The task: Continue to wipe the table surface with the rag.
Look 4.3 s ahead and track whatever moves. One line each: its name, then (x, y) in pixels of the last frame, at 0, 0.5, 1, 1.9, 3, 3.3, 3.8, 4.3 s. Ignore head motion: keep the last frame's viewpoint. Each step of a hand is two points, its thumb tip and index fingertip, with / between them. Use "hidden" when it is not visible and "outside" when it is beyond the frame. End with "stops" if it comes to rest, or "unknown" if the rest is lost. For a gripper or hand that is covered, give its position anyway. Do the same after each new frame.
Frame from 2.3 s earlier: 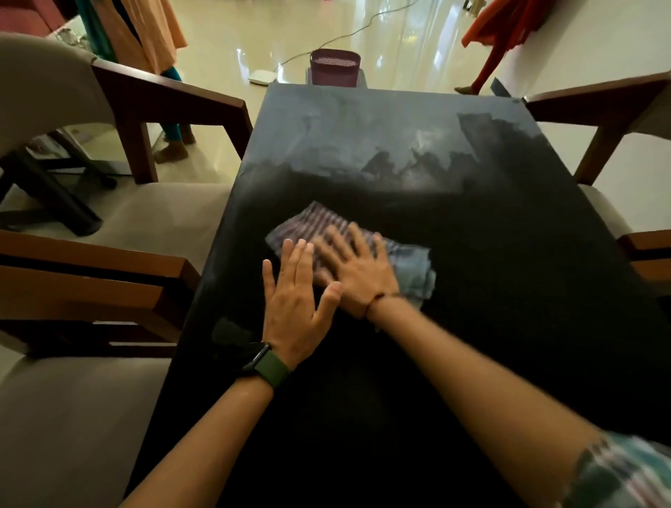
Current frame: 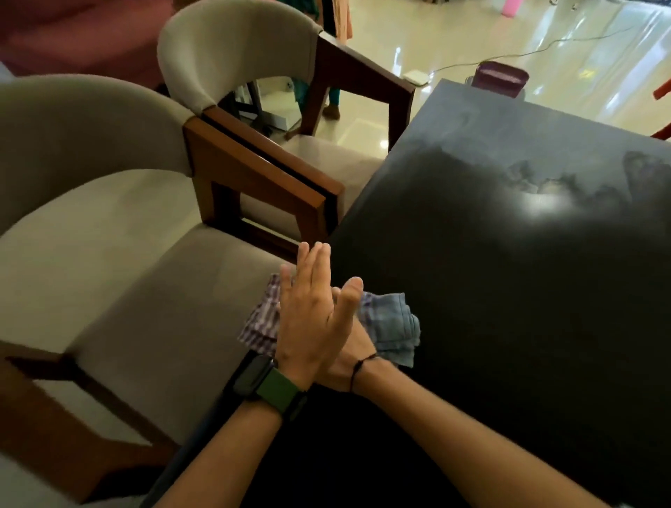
checkered purple and blue rag: (341, 323) (378, 272) (291, 476) (301, 371) outside outside outside outside
left hand: (352, 277)/(320, 234) (307, 337)/(290, 294) (189, 414)/(196, 352) outside/(77, 416) (247, 476)/(257, 416) (347, 491)/(351, 432) outside/(507, 507) outside
right hand: (287, 346)/(289, 298) (330, 270)/(339, 239) outside/(209, 456) (242, 393)/(234, 351) outside outside outside outside

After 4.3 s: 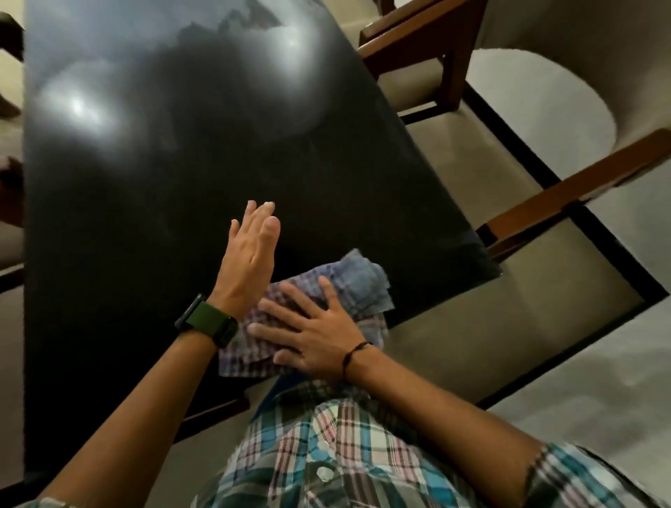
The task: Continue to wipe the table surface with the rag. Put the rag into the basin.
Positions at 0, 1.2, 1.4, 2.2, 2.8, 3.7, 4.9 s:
checkered purple and blue rag: (309, 314) (379, 111) (367, 93) (376, 219) (410, 202) outside outside
left hand: (272, 217)/(274, 201) (284, 165)/(287, 160) (277, 147)/(281, 143) (282, 160)/(290, 150) (358, 168)/(345, 148) outside outside
right hand: (276, 350)/(256, 321) (355, 104)/(362, 87) (344, 88)/(349, 70) (330, 232)/(322, 210) (456, 164)/(412, 171) outside outside

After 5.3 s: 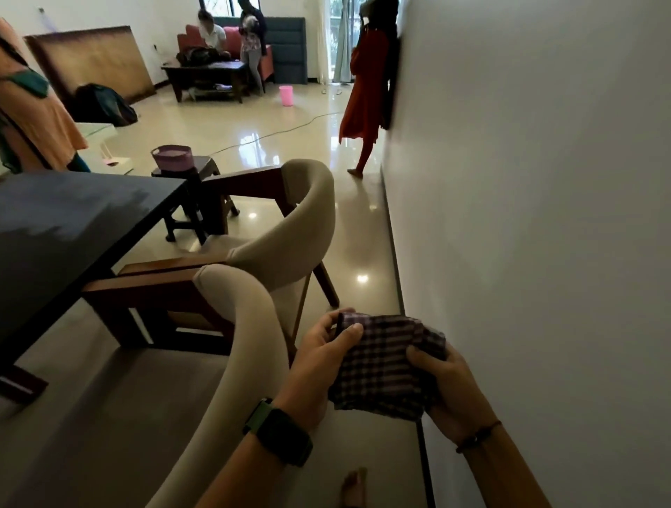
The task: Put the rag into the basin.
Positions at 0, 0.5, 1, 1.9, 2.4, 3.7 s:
checkered purple and blue rag: (386, 364) (370, 221) (340, 153) (282, 117) (263, 107) (169, 149)
left hand: (358, 327)/(359, 311) (350, 199)/(354, 194) (320, 149)/(321, 145) (266, 113)/(266, 111) (251, 106)/(251, 107) (169, 150)/(159, 153)
right hand: (400, 351)/(396, 333) (381, 215)/(375, 215) (352, 135)/(337, 149) (284, 107)/(278, 119) (271, 104)/(263, 109) (175, 147)/(174, 151)

